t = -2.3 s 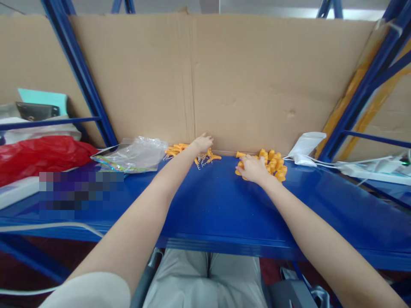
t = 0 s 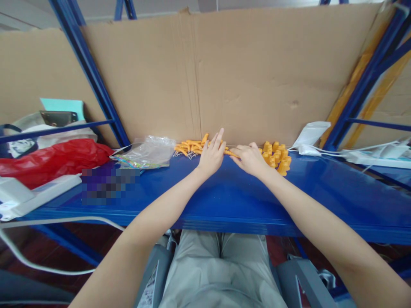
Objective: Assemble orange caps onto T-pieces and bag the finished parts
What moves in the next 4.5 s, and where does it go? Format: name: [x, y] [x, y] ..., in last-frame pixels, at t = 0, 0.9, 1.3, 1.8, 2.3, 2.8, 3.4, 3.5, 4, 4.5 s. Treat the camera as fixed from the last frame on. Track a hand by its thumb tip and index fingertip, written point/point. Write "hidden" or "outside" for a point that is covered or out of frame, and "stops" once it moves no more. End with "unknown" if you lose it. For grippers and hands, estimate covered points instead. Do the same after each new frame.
orange T-handle corkscrew: [224, 151] [217, 147] [217, 147] [215, 148] [220, 147] [220, 147] [220, 147] [220, 147] [220, 147] hidden
orange bell-shaped cap: [234, 154] [231, 145] [231, 147] [247, 142] [246, 146] [247, 158] stops
left hand: [223, 150]/[228, 142] [208, 148]/[215, 130] [207, 150]/[213, 134] [205, 151]/[208, 137] [202, 152]/[205, 139] [202, 149]/[207, 137] [210, 140]/[224, 141] [211, 141]/[223, 139] [220, 143]/[226, 142] unknown
right hand: [231, 155]/[229, 155] [230, 148]/[232, 144] [233, 147]/[232, 144] [248, 147]/[244, 139] [243, 149]/[241, 139] [241, 158]/[242, 160] [249, 146]/[248, 148] [254, 141]/[253, 144] [260, 140]/[257, 141] [250, 149]/[246, 149]

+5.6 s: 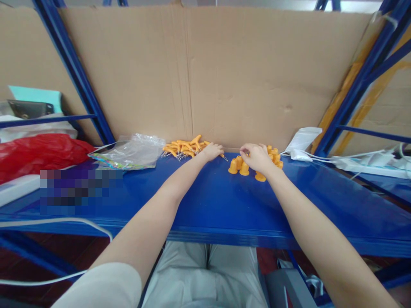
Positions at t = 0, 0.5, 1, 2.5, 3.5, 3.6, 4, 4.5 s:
orange T-handle corkscrew: [219, 152] [221, 131] [209, 133] [194, 158] [197, 161] stops
orange bell-shaped cap: [239, 162] [238, 161] [235, 165] [218, 159] stops
left hand: [219, 152]/[220, 154] [220, 133]/[222, 134] [215, 135]/[214, 136] [196, 159]/[200, 154] [201, 161]/[206, 156] stops
right hand: [241, 152]/[238, 153] [229, 163]/[233, 164] [226, 170]/[230, 170] [215, 168]/[213, 166] [223, 162]/[216, 156] [223, 162]/[216, 155] [222, 163]/[221, 154] [222, 158]/[223, 155]

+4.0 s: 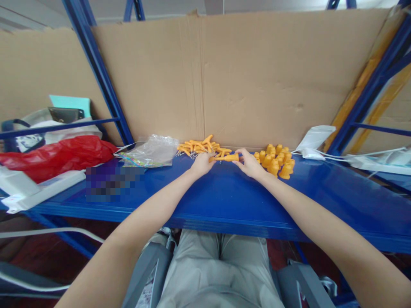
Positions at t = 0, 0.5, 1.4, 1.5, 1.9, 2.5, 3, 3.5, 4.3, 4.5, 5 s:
orange T-handle corkscrew: [215, 158] [216, 157] [216, 157] [217, 156] [217, 156] [217, 156] [216, 156] [222, 154] [245, 156] stops
orange bell-shaped cap: [232, 157] [231, 158] [233, 158] [231, 157] [232, 156] [232, 156] [231, 156] [229, 166] [247, 163] stops
left hand: [214, 160]/[217, 155] [215, 160]/[218, 155] [215, 159]/[218, 154] [215, 159]/[218, 154] [216, 158]/[219, 153] [215, 158]/[219, 152] [214, 158]/[218, 153] [217, 153]/[225, 151] [242, 156]/[250, 156] [234, 151]/[241, 149] [222, 152]/[230, 150]
right hand: [233, 161]/[232, 153] [233, 156]/[234, 153] [235, 152]/[236, 160] [234, 154]/[234, 158] [235, 152]/[235, 160] [234, 155]/[234, 156] [235, 151]/[232, 156] [245, 149]/[244, 150] [250, 150]/[245, 151] [260, 147]/[254, 149] unknown

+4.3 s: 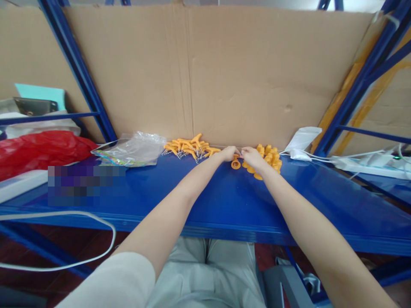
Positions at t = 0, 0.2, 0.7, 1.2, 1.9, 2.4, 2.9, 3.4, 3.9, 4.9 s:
orange T-handle corkscrew: hidden [213, 151] [213, 151] [217, 151] [201, 146] [207, 154] [209, 157] [208, 154] stops
orange bell-shaped cap: hidden [251, 167] [251, 167] [250, 166] [241, 154] [233, 156] [228, 157] [226, 155] stops
left hand: [232, 156]/[240, 157] [224, 151]/[231, 149] [212, 151]/[220, 149] [214, 150]/[218, 150] [204, 150]/[205, 144] [207, 158]/[209, 153] [212, 158]/[215, 154] [208, 156]/[210, 152] stops
right hand: [239, 150]/[234, 151] [249, 147]/[243, 149] unknown

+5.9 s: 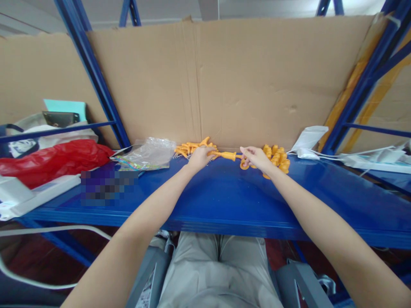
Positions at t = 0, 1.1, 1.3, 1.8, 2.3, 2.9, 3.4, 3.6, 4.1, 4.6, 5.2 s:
orange T-handle corkscrew: [214, 153] [238, 155] stops
orange bell-shaped cap: [229, 156] [238, 164] stops
orange T-handle corkscrew: hidden hidden [221, 155] [221, 155] [222, 144] [217, 162] [215, 162] [216, 165] [212, 157] [217, 157] [217, 156]
orange bell-shaped cap: hidden [254, 162] [254, 162] [254, 163] [253, 162] [251, 153] [251, 152] [250, 152] [248, 153] [242, 156] [242, 155]
left hand: [213, 155]/[216, 151] [233, 156]/[242, 154] [225, 151]/[234, 145] [219, 158]/[221, 155] [221, 147]/[224, 142] [220, 162]/[217, 166] [211, 163]/[215, 159] [212, 167]/[214, 164] [209, 160]/[211, 158] [213, 158]/[216, 156] [214, 158]/[217, 156]
right hand: [238, 148]/[241, 154] [255, 152]/[253, 151] [256, 155]/[253, 154] [253, 157]/[252, 157] [251, 162]/[253, 162] [249, 155]/[252, 152] [249, 154]/[251, 150] [249, 155]/[250, 151] [249, 156]/[247, 152] [243, 159]/[239, 154] [242, 159]/[236, 154]

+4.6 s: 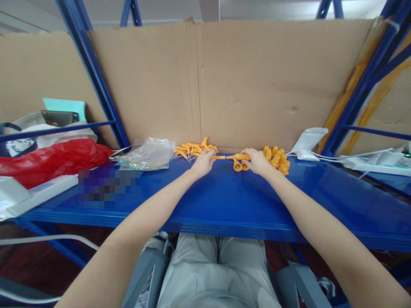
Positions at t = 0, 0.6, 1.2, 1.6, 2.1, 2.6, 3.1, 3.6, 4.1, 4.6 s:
orange bell-shaped cap: [242, 157] [242, 156] [242, 155] [237, 158] [234, 154] [234, 155] stops
right hand: [243, 160]/[239, 155] [242, 160]/[236, 155] [243, 158]/[235, 153] [237, 160]/[229, 154] [236, 154]/[238, 152] [235, 154]/[238, 155] [234, 154]/[238, 157] [233, 156]/[237, 155] [234, 153]/[236, 155] [241, 146]/[242, 149]

